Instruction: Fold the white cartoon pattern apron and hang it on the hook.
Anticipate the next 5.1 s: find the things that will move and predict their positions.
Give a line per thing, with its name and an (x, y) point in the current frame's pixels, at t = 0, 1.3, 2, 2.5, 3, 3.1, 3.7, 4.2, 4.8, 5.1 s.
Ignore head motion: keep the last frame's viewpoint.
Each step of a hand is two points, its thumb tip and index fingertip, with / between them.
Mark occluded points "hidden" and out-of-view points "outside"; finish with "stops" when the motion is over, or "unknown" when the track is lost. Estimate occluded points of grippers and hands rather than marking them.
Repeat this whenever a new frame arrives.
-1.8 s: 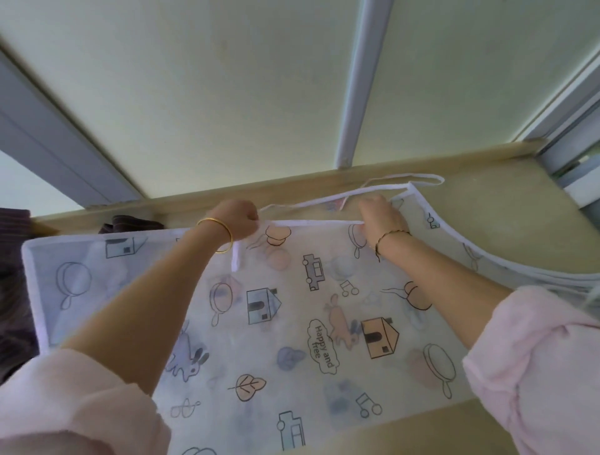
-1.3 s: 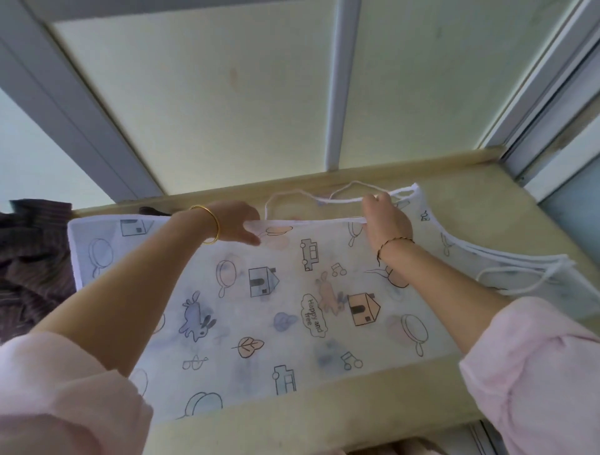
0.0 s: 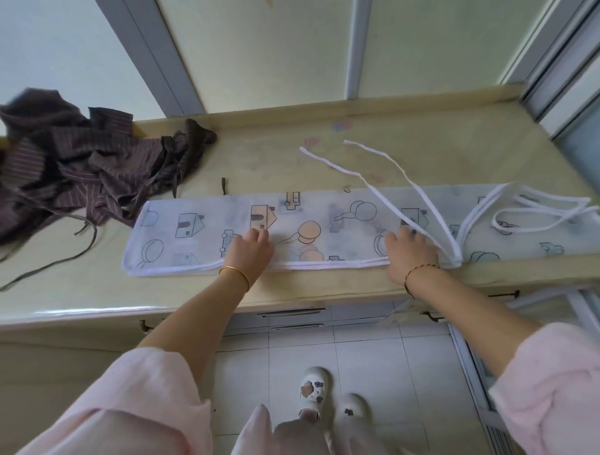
white cartoon pattern apron: (347, 228) (346, 223) (347, 226) (348, 224) (349, 225) (349, 225) (350, 225) (339, 227) (337, 226) (333, 224)
left hand: (249, 252)/(260, 242) (353, 252)/(359, 212) (378, 250)/(382, 235) (388, 252)/(387, 248) (385, 247)/(388, 247) (387, 249)/(388, 247) (370, 248)/(367, 252) (220, 224)/(218, 214) (159, 223)/(150, 232) (203, 157)/(201, 161)
right hand: (397, 259)/(394, 242) (452, 345)/(460, 328) (470, 259)/(467, 256) (453, 258)/(469, 241) (454, 254)/(454, 246) (452, 256)/(444, 251) (418, 251)/(418, 256) (297, 236)/(294, 212) (301, 255)/(289, 208) (292, 252)/(285, 228)

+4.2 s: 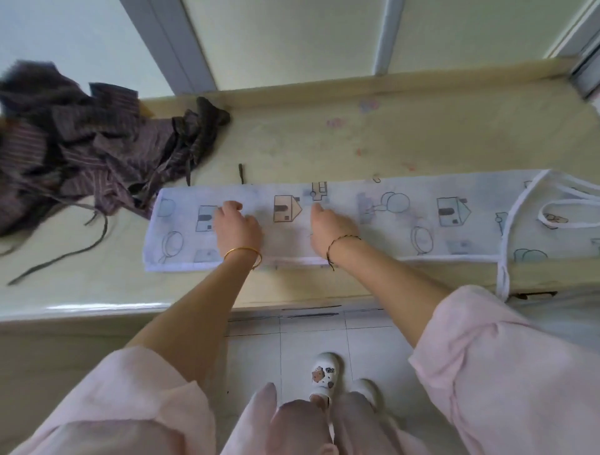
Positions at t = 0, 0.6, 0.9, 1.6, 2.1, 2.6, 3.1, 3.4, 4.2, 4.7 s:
white cartoon pattern apron: (370, 220) (369, 220) (368, 219) (459, 206) (475, 215) (449, 199) (409, 169) (423, 179) (394, 207) (397, 210)
left hand: (241, 217)/(238, 205) (174, 215)/(164, 224) (224, 144)/(223, 148) (424, 131)/(395, 145) (382, 189)/(375, 184) (362, 160)/(354, 162) (336, 130)/(320, 136) (341, 140)/(334, 145) (330, 200)/(301, 197) (399, 148)/(384, 153)
right hand: (324, 230)/(320, 204) (328, 251)/(314, 198) (318, 247)/(310, 220) (452, 221)/(453, 222) (470, 227)/(473, 228) (443, 210)/(447, 208) (425, 180)/(422, 185) (446, 191)/(445, 197) (471, 187)/(471, 193) (477, 180)/(472, 188)

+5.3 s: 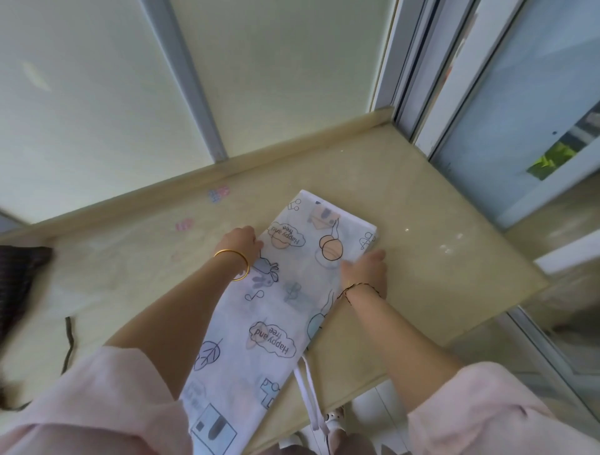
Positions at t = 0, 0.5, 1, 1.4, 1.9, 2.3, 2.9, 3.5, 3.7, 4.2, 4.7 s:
white cartoon pattern apron: (277, 310) (279, 306) (297, 279) (300, 278) (299, 285) (301, 284) (301, 260) (299, 252) (298, 254) (300, 250) (296, 249)
left hand: (255, 240)/(250, 244) (257, 250)/(249, 255) (266, 233)/(262, 232) (282, 304)/(282, 300) (259, 410)/(262, 382) (258, 379)/(255, 376) (273, 224)/(281, 233) (264, 278)/(262, 281) (262, 286)/(261, 287) (258, 268)/(256, 272) (262, 273)/(254, 275)
right hand: (349, 262)/(369, 260) (342, 238)/(342, 244) (349, 216)/(363, 203) (308, 283)/(300, 278) (326, 298)/(309, 283) (337, 290)/(314, 286) (351, 252)/(326, 276) (331, 252)/(336, 250) (331, 255)/(339, 260) (339, 252)/(344, 252) (339, 259)/(352, 260)

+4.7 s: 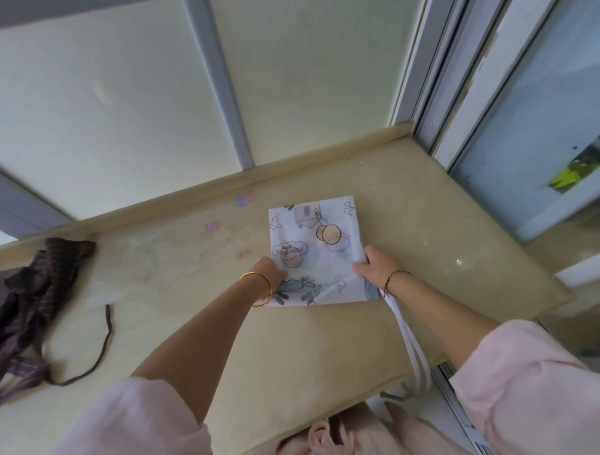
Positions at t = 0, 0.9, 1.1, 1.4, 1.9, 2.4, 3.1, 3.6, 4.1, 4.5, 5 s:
white cartoon pattern apron: (316, 251) (321, 265) (321, 267) (320, 269) (311, 202) (305, 221) (308, 263) stops
left hand: (283, 273)/(276, 275) (303, 213)/(302, 202) (306, 218)/(301, 202) (307, 219)/(302, 204) (292, 164)/(283, 162) (290, 242)/(297, 242) (283, 254)/(289, 261) (275, 246)/(274, 260) (272, 244)/(264, 252) (314, 264)/(316, 239) (303, 280)/(297, 267)
right hand: (358, 263)/(370, 264) (335, 216)/(332, 206) (331, 223)/(334, 203) (332, 227)/(339, 211) (325, 151)/(325, 144) (344, 244)/(336, 244) (339, 245)/(343, 247) (350, 235)/(355, 243) (350, 236)/(357, 241) (349, 240)/(361, 231) (323, 271)/(331, 254)

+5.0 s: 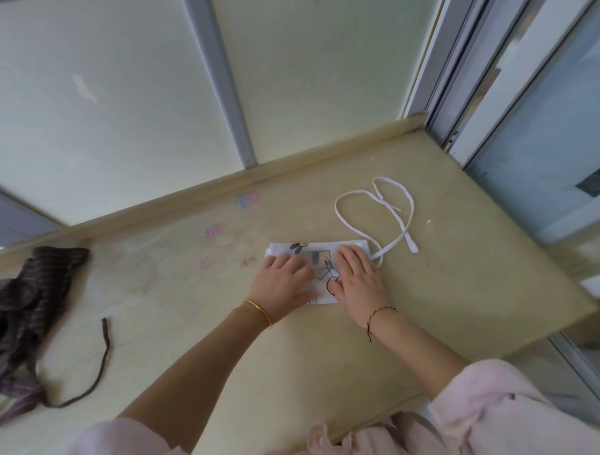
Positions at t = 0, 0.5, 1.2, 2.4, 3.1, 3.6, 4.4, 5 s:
white cartoon pattern apron: (320, 273) (325, 261) (321, 290) (327, 280) (305, 282) (317, 283) (330, 278) (314, 263)
left hand: (312, 292)/(305, 277) (304, 273)/(301, 272) (302, 276)/(297, 259) (326, 259)/(327, 260) (293, 262)/(302, 261) (311, 263)/(328, 266) (321, 256)/(344, 251) (302, 247)/(323, 244)
right hand: (333, 281)/(341, 261) (356, 272)/(350, 271) (341, 280)/(348, 263) (350, 253)/(365, 247) (349, 220)/(345, 216) (330, 208)/(318, 207) (331, 241)/(326, 248) (295, 239)/(311, 264)

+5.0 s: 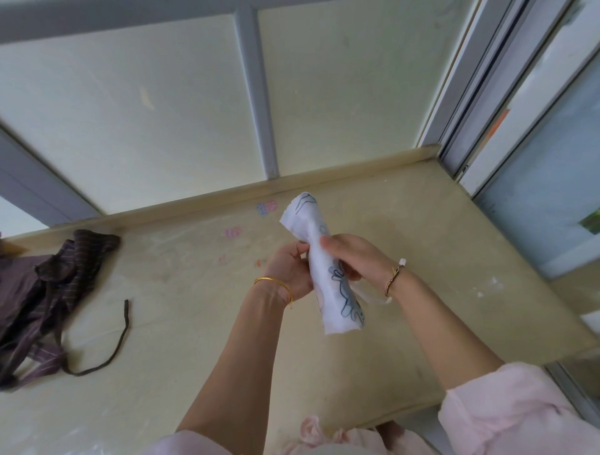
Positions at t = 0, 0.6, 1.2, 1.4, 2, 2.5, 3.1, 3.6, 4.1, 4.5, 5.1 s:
white cartoon pattern apron: (323, 265) (348, 277) (337, 289) (340, 286) (351, 279) (348, 295) (342, 315) (336, 317) (335, 317) (345, 316) (338, 298)
left hand: (314, 250)/(333, 249) (329, 232)/(327, 234) (307, 261)/(313, 267) (303, 264)/(308, 269) (326, 261)/(342, 262) (335, 248)/(334, 246) (358, 286)/(350, 290) (363, 297)/(362, 294) (363, 274)/(362, 297) (349, 262)/(357, 258) (342, 269)/(351, 247)
right hand: (309, 239)/(322, 263) (337, 261)/(348, 267) (348, 311)/(353, 286) (350, 304)/(362, 299) (350, 302)/(348, 295) (356, 281)/(345, 274) (343, 287)/(343, 296) (362, 290)/(366, 278) (373, 281)/(363, 267) (347, 288)/(354, 287) (356, 275)/(358, 276)

